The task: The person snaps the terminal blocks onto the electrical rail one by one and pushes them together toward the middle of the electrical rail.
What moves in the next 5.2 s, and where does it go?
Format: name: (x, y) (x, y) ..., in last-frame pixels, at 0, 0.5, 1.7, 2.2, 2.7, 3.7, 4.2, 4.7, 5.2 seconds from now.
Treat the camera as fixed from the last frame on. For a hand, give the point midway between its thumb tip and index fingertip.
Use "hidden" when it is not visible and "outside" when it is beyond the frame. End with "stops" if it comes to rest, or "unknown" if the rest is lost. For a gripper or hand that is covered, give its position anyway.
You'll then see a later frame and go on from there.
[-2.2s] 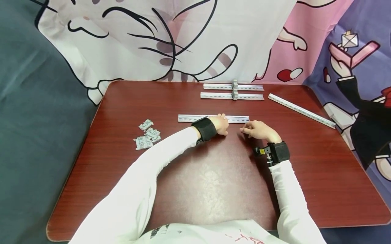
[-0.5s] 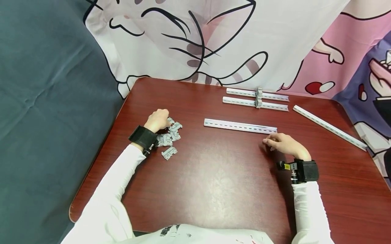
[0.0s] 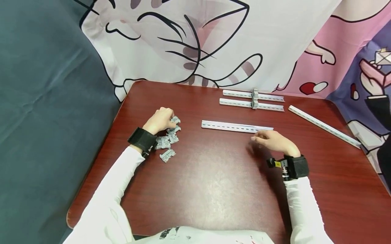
gray terminal block: (175, 121) (206, 122) (208, 123) (205, 124) (203, 124) (206, 122) stops
gray terminal block: (175, 130) hidden hidden hidden hidden (176, 127) (188, 127) (201, 133) (213, 129)
left hand: (168, 123) (200, 121) (195, 132) (194, 134) (188, 128) (169, 132) (181, 127) (197, 128) (194, 128)
right hand: (248, 140) (216, 123) (203, 124) (200, 124) (200, 122) (204, 121) (194, 125) (197, 128) (210, 127)

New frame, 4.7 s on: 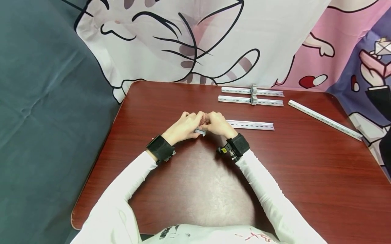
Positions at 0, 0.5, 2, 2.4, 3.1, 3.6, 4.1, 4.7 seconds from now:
gray terminal block: (200, 131) (212, 127) (211, 121) stops
gray terminal block: (174, 137) (174, 137) (174, 137) (174, 137) (174, 137) (174, 137) (174, 136) (180, 130)
left hand: (196, 126) (193, 126) (198, 132) (196, 136) (196, 129) (172, 128) (167, 138) (176, 131)
right hand: (196, 127) (209, 125) (208, 121) (207, 121) (206, 122) (205, 121) (207, 120) (201, 125)

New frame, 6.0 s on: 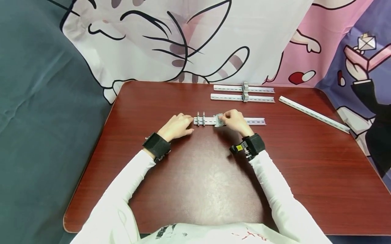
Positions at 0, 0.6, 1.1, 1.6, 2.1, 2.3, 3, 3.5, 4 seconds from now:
gray terminal block: (219, 120) (253, 120) (252, 120) (252, 119) (251, 120) (251, 120) (248, 121) (240, 121) (234, 120)
right hand: (218, 120) (253, 121) (252, 120) (252, 118) (249, 117) (249, 117) (246, 117) (238, 116) (232, 117)

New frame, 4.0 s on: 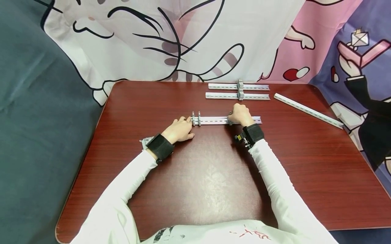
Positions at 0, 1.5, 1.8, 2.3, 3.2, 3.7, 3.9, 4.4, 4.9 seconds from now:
gray terminal block: (199, 119) hidden (205, 119) (214, 118) (225, 117) stops
right hand: (228, 117) (196, 119) (201, 119) (209, 120) (221, 120) (223, 120) (223, 120) (200, 117) (189, 121)

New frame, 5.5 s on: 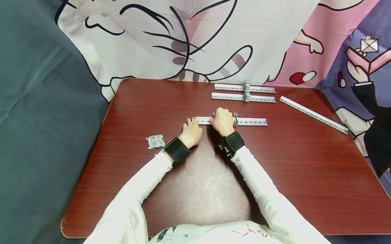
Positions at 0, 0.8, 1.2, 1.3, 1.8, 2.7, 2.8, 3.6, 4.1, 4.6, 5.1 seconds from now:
slotted metal DIN rail: (232, 121) (232, 121) (232, 121) (232, 121) (232, 121) (241, 118) (243, 116) (246, 109) stops
gray terminal block: (213, 118) (227, 118) (231, 118) (231, 118) (233, 118) (243, 115) (245, 113) (248, 105) stops
gray terminal block: (234, 119) hidden hidden hidden (235, 117) (245, 114) (246, 112) (250, 105) stops
gray terminal block: (236, 119) hidden hidden hidden (237, 117) (247, 114) (248, 112) (251, 105) stops
left hand: (193, 133) (194, 132) (194, 132) (194, 132) (192, 125) (152, 125) (150, 123) (152, 125) (151, 127) stops
right hand: (209, 121) (224, 121) (229, 121) (230, 120) (232, 119) (240, 118) (242, 116) (246, 108) (246, 107) (285, 103) (288, 103)

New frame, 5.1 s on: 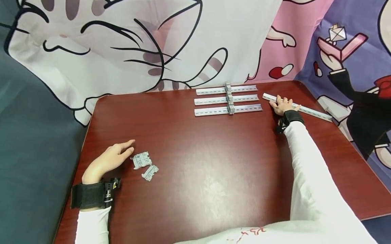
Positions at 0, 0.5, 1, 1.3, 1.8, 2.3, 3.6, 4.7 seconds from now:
slotted metal DIN rail: (297, 107) (299, 111) (300, 117) (300, 121) (295, 126) (282, 128) (237, 129) (215, 128)
left hand: (130, 145) (130, 145) (131, 145) (132, 146) (133, 146) (134, 146) (134, 145) (147, 169)
right hand: (270, 99) (271, 104) (272, 110) (273, 115) (266, 121) (253, 125) (208, 131) (186, 131)

